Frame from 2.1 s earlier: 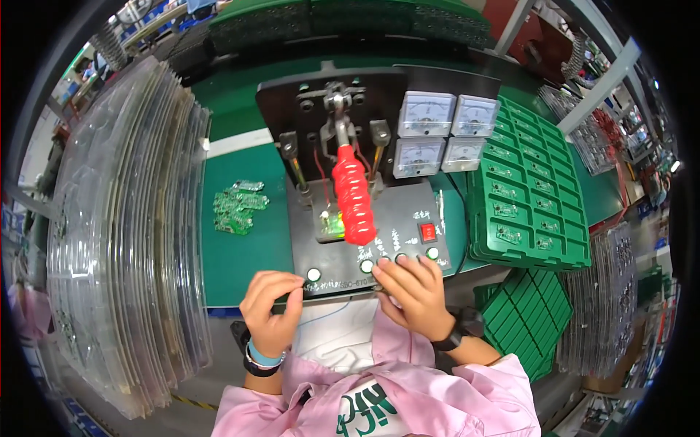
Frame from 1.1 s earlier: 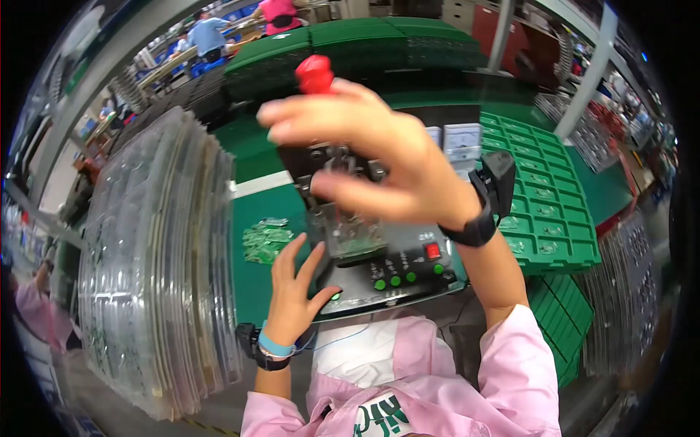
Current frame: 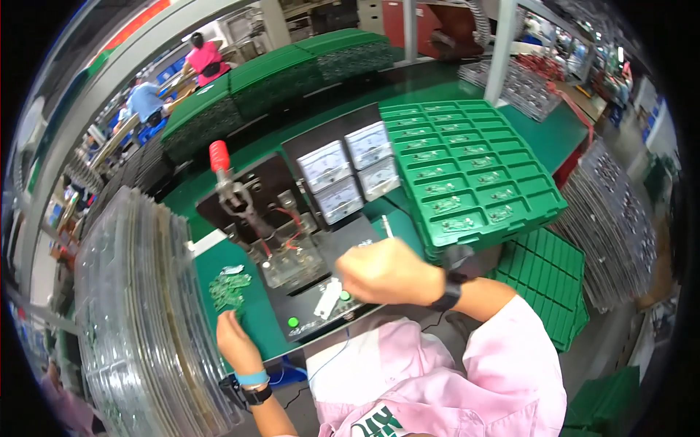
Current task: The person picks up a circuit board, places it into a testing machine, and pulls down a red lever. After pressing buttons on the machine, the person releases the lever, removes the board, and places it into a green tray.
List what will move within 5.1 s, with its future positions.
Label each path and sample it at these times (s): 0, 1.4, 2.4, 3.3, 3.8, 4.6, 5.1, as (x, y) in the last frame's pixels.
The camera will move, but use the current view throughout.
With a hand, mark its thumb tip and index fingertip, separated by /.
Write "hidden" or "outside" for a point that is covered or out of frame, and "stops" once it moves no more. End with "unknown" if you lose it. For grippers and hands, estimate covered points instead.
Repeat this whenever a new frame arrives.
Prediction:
red-handled clamp lever: (220, 156) (220, 156) (220, 156) (220, 156) (224, 153) (270, 260) (270, 260)
small green circuit board: (328, 297) hidden (536, 203) stops
left hand: (233, 316)/(229, 311) (303, 294)/(308, 274) (313, 299)/(311, 278) (341, 311)/(304, 274) (253, 182)/(205, 151) (297, 307)/(275, 277) (305, 313)/(275, 276)
right hand: (355, 269)/(351, 262) (540, 212)/(542, 199) (453, 258)/(446, 251) (354, 316)/(344, 311) (359, 317)/(349, 312) (356, 321)/(346, 309) (334, 313)/(321, 306)

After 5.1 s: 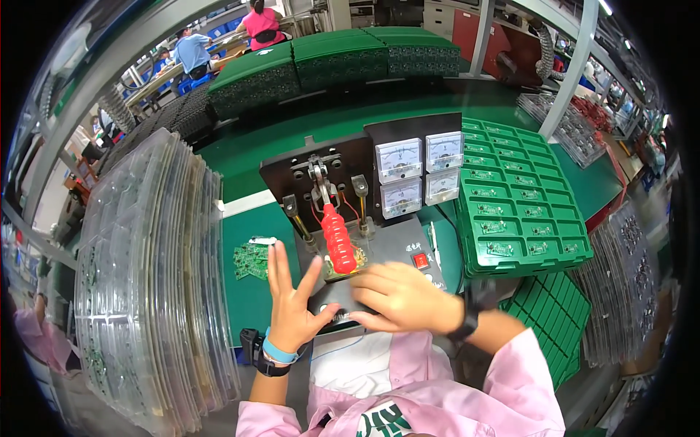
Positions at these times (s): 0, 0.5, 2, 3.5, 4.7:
small green circuit board: hidden hidden (362, 260) (360, 266) (348, 277)
left hand: (338, 300)/(319, 257) (265, 288)/(254, 265) (353, 285)/(363, 265) (347, 295)/(333, 260) (270, 260)/(275, 248)
right hand: (371, 308)/(359, 297) (366, 281)/(345, 269) (552, 212)/(554, 201) (379, 316)/(381, 301) (377, 275)/(366, 264)

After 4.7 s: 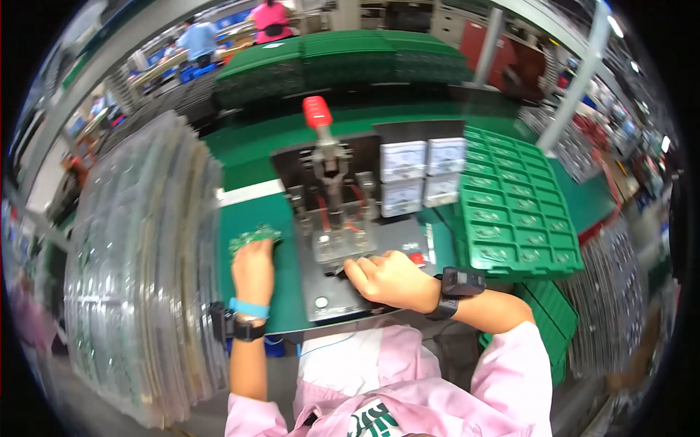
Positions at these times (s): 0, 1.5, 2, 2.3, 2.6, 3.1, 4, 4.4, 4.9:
red-handled clamp lever: (317, 113) (317, 113) (317, 113) (317, 113) (289, 171) (314, 114) (314, 114) (314, 114) (320, 115)
small green circuit board: (341, 273) (556, 223) stops
small green circuit board: hidden (340, 264) (340, 264) (340, 264) (341, 263) (342, 263) (551, 210) stops
left hand: (262, 255)/(267, 243) (336, 308)/(334, 280) (335, 285)/(317, 253) (338, 291)/(324, 257) (323, 283)/(309, 254) (244, 256)/(242, 240) (327, 282)/(335, 270) (347, 282)/(358, 260) (350, 283)/(353, 266)
right hand: (368, 273)/(358, 262) (385, 286)/(370, 270) (368, 314)/(366, 301) (370, 315)/(368, 301) (317, 250)/(296, 237) (357, 284)/(344, 268) (551, 214)/(551, 205) (461, 184)/(459, 165) (316, 127)/(308, 108)

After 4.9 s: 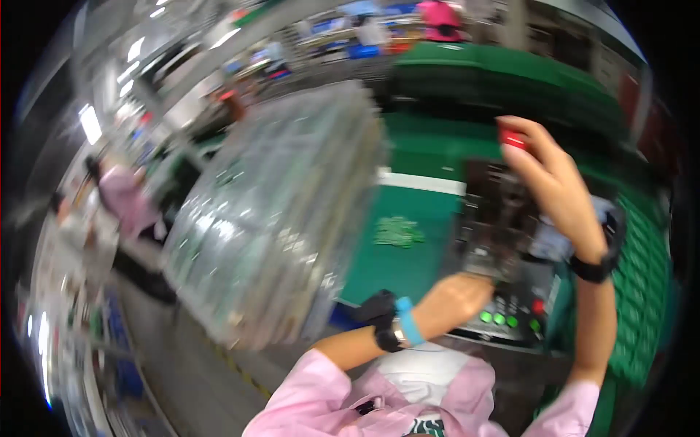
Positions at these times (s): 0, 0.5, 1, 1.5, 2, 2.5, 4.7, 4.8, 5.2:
red-handled clamp lever: (512, 138) (520, 135) (530, 135) (514, 256) (514, 256) (499, 249) (490, 253) (493, 244) (483, 257)
small green circuit board: (504, 281) (497, 280) (491, 280) (657, 286) stops
left hand: (476, 301)/(486, 287) (499, 312)/(503, 273) (502, 330)/(506, 285) (461, 298)/(466, 278) (469, 304)/(474, 266) (470, 306)/(471, 260) (473, 332)/(482, 312) (468, 336)/(478, 316) (464, 290)/(471, 264)
right hand: (511, 149)/(504, 127) (525, 145)/(511, 124) (530, 146)/(515, 124) (501, 335)/(514, 312) (476, 342)/(481, 327) (485, 285)/(479, 264) (507, 255)/(506, 217) (497, 289)/(489, 267) (477, 337)/(486, 324)

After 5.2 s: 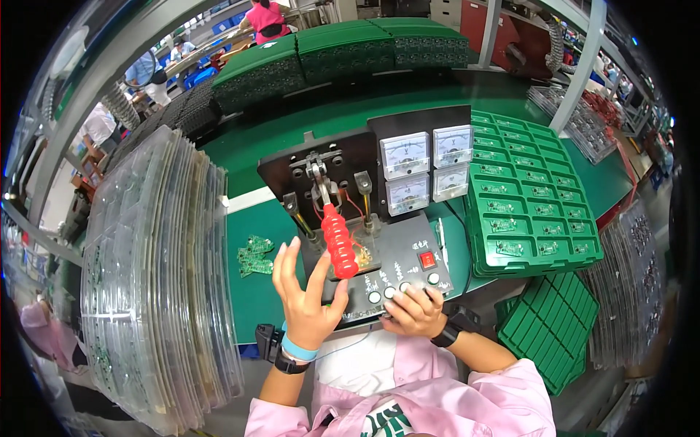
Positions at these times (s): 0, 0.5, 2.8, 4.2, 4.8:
small green circuit board: hidden hidden (375, 248) (354, 265) (354, 265)
left hand: (340, 282)/(330, 257) (352, 292)/(337, 262) (370, 274)/(368, 255) (337, 294)/(319, 263) (357, 307)/(332, 265)
right hand: (386, 313)/(385, 300) (383, 314)/(380, 301) (544, 156)/(552, 151) (377, 320)/(378, 307) (343, 335)/(344, 301)

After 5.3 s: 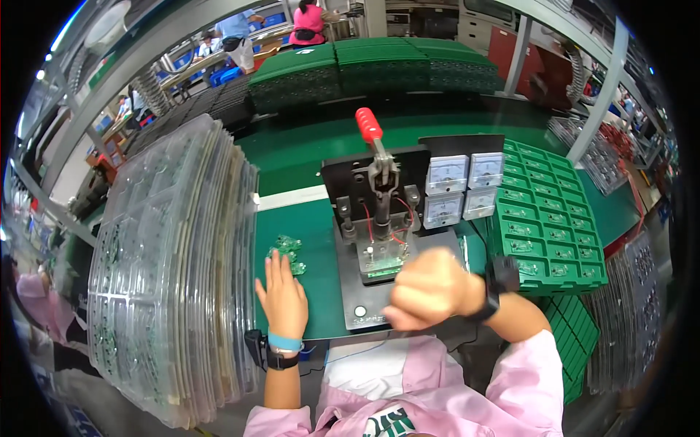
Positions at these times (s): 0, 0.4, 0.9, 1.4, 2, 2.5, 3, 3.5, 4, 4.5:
red-handled clamp lever: (369, 125) (369, 125) (369, 125) (369, 125) (364, 125) (400, 246) (400, 246) (384, 125) (371, 125) (371, 125)
small green circuit board: (384, 271) (374, 276) (581, 190) (579, 188) stops
small green circuit board: hidden (306, 258) (380, 259) (379, 268) (392, 268) (396, 267) (396, 267) (396, 267) (379, 275) (500, 190)
small green circuit board: hidden hidden hidden hidden hidden hidden hidden hidden (295, 262) (345, 307)
left hand: (293, 280)/(283, 257) (300, 269)/(300, 259) (370, 280)/(383, 266) (368, 294)/(381, 274) (392, 294)/(397, 278) (363, 291)/(366, 272) (375, 298)/(366, 272) (343, 276)/(323, 250) (292, 276)/(291, 262) (342, 313)/(350, 294)
right hand: (392, 294)/(378, 280) (394, 290)/(390, 276) (579, 193)/(580, 193) (552, 192)/(553, 185) (359, 162)/(360, 122) (416, 322)/(417, 305) (414, 327)/(411, 313) (370, 161)/(366, 100) (396, 289)/(387, 268) (508, 195)/(504, 190)

